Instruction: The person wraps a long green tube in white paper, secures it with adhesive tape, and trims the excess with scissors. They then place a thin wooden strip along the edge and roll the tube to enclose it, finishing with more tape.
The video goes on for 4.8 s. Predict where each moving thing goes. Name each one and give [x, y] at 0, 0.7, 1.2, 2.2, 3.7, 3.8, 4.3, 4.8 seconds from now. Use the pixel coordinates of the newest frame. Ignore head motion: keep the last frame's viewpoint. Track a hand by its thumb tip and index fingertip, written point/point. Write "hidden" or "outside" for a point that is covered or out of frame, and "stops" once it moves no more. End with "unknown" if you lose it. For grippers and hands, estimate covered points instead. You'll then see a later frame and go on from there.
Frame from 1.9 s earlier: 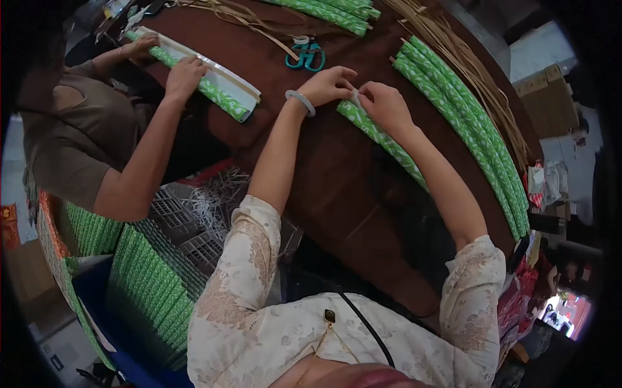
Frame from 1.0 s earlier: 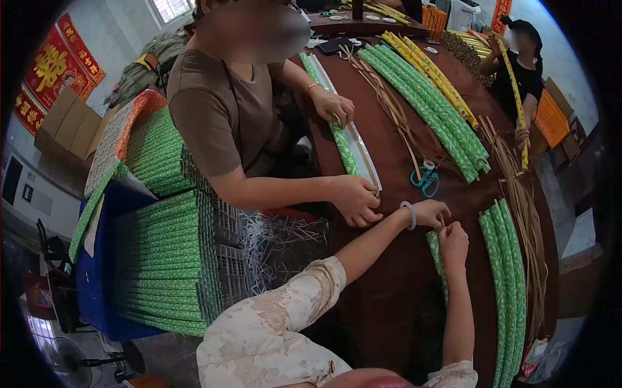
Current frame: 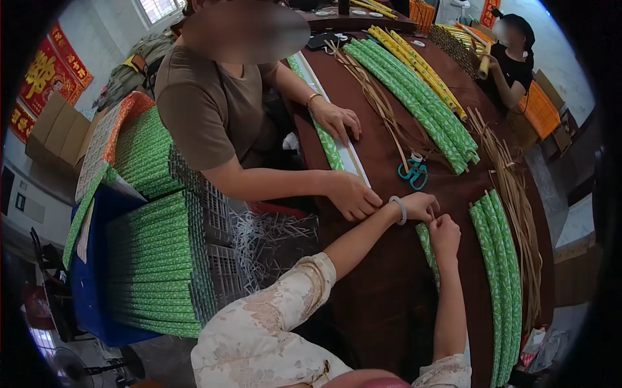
green patterned paper roll: [435, 275] [435, 275] [435, 275] [455, 342] [462, 359] [463, 351] [461, 338] [464, 317]
white tape backing strip: hidden [471, 284] outside hidden hidden hidden hidden hidden
left hand: [429, 221]/[435, 210] [431, 217]/[433, 208] [429, 201]/[435, 198] [443, 296]/[454, 291] [444, 296]/[454, 292] [445, 292]/[457, 288] [440, 297]/[451, 289] [444, 300]/[461, 292]
right hand: [436, 220]/[440, 225] [497, 300]/[490, 302] unknown

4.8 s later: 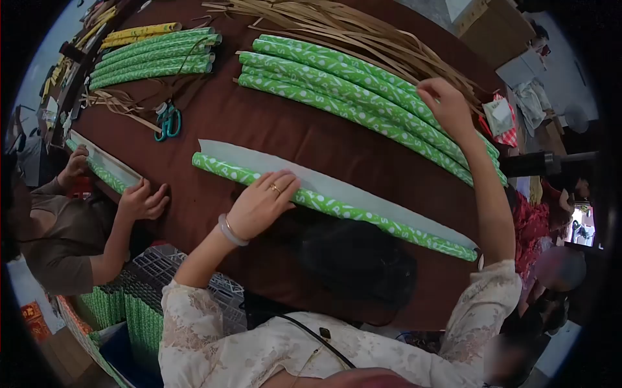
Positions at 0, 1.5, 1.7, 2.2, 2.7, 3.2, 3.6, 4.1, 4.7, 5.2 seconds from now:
thin tan wooden strip: hidden outside [314, 338] [312, 286] [321, 297] [322, 287] [331, 254] [341, 216] [337, 194] [338, 189]
left hand: [292, 206]/[300, 182] outside [205, 356]/[208, 338] [210, 272]/[212, 266] [213, 271]/[213, 272] [190, 249]/[193, 243] [181, 204]/[180, 187] [187, 157]/[186, 148] [196, 143]/[188, 134] [196, 143]/[193, 134]
right hand: [420, 93]/[422, 89] outside [463, 347]/[458, 346] [435, 300]/[431, 299] [443, 313]/[443, 305] [459, 302]/[453, 309] [463, 286]/[456, 292] [472, 269]/[466, 271] [463, 244]/[461, 243] [464, 240]/[461, 238]

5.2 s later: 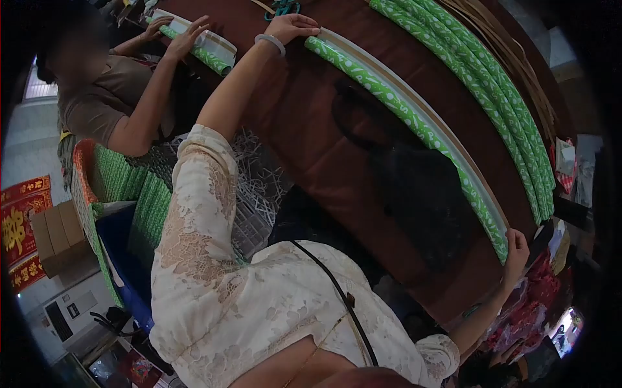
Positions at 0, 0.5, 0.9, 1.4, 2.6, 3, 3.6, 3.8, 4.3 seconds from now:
thin tan wooden strip: [439, 121] [439, 119] [438, 118] [439, 118] [445, 133] [440, 129] [442, 131] [437, 125] [434, 122]
right hand: [512, 232]/[509, 231] [511, 229]/[509, 229] [510, 226]/[508, 228] [510, 223]/[507, 226] [505, 219]/[504, 224] [502, 218]/[502, 222] stops

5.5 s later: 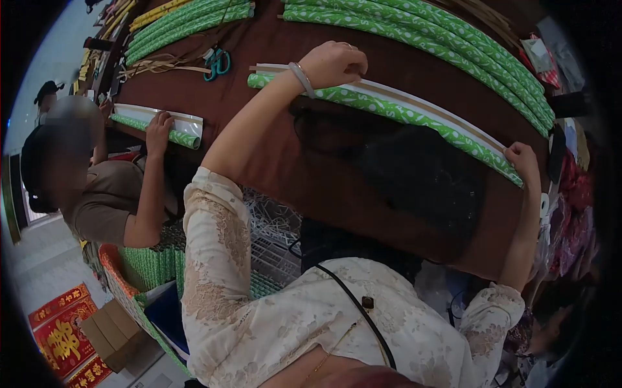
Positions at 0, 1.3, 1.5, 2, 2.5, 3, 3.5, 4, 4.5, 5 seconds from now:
thin tan wooden strip: [400, 98] [420, 106] [421, 107] [447, 116] [444, 112] [441, 114] [442, 115] [439, 113] [435, 110] [434, 108]
left hand: [360, 76]/[360, 69] [343, 79]/[354, 69] [339, 80]/[401, 73] [358, 76]/[412, 95] [341, 79]/[397, 80] [372, 135]/[424, 104] [333, 67]/[387, 71] [333, 67]/[373, 48] [333, 58]/[353, 30] [383, 83]/[395, 54]
right hand: [506, 149]/[511, 156] [505, 152]/[508, 154] [505, 153]/[506, 152] [498, 150]/[503, 152] [491, 144]/[496, 142] [493, 145]/[498, 144] stops

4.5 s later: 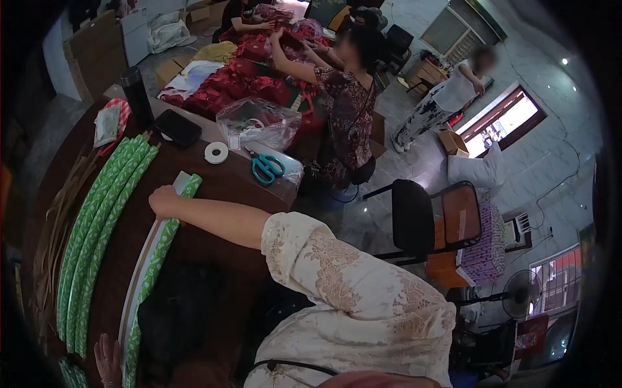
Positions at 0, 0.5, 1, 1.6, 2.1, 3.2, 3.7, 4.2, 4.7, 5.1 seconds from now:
thin tan wooden strip: [135, 284] [132, 286] [131, 288] [132, 284] [133, 284] [123, 272] [113, 261] [112, 259] [132, 290] [130, 289]
left hand: [108, 353]/[87, 332] [112, 348]/[93, 335] [221, 348]/[197, 335] [229, 349]/[219, 333] [227, 348]/[220, 334] [219, 344]/[217, 340] [218, 340]/[219, 337] [217, 342]/[217, 338] [216, 341]/[213, 340] [216, 333]/[214, 330]
right hand: [163, 220]/[163, 211] [163, 221]/[163, 212] [164, 220]/[163, 212] [162, 220]/[162, 211] [161, 221]/[162, 212] [161, 204]/[167, 197] [158, 196]/[164, 186] [158, 195]/[164, 185] [163, 212]/[165, 205] [160, 216]/[161, 211]

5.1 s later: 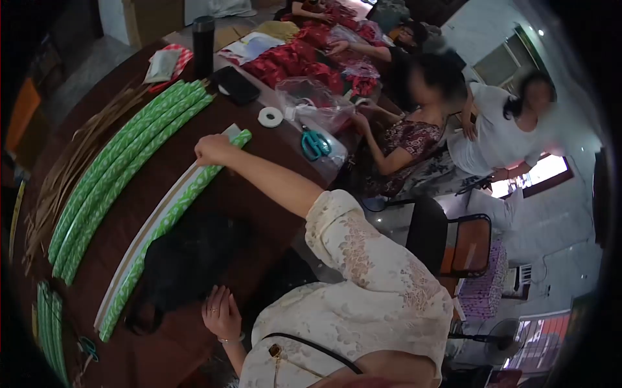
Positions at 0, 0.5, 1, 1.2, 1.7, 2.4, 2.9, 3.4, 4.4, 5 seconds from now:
left hand: [229, 295]/[227, 291] [229, 293]/[227, 289] [229, 293]/[227, 288] [229, 293]/[227, 289] [230, 294]/[228, 289] [230, 297]/[227, 293] [229, 297]/[228, 292] [229, 296]/[227, 292] [229, 301]/[224, 293] [154, 222]/[145, 216]

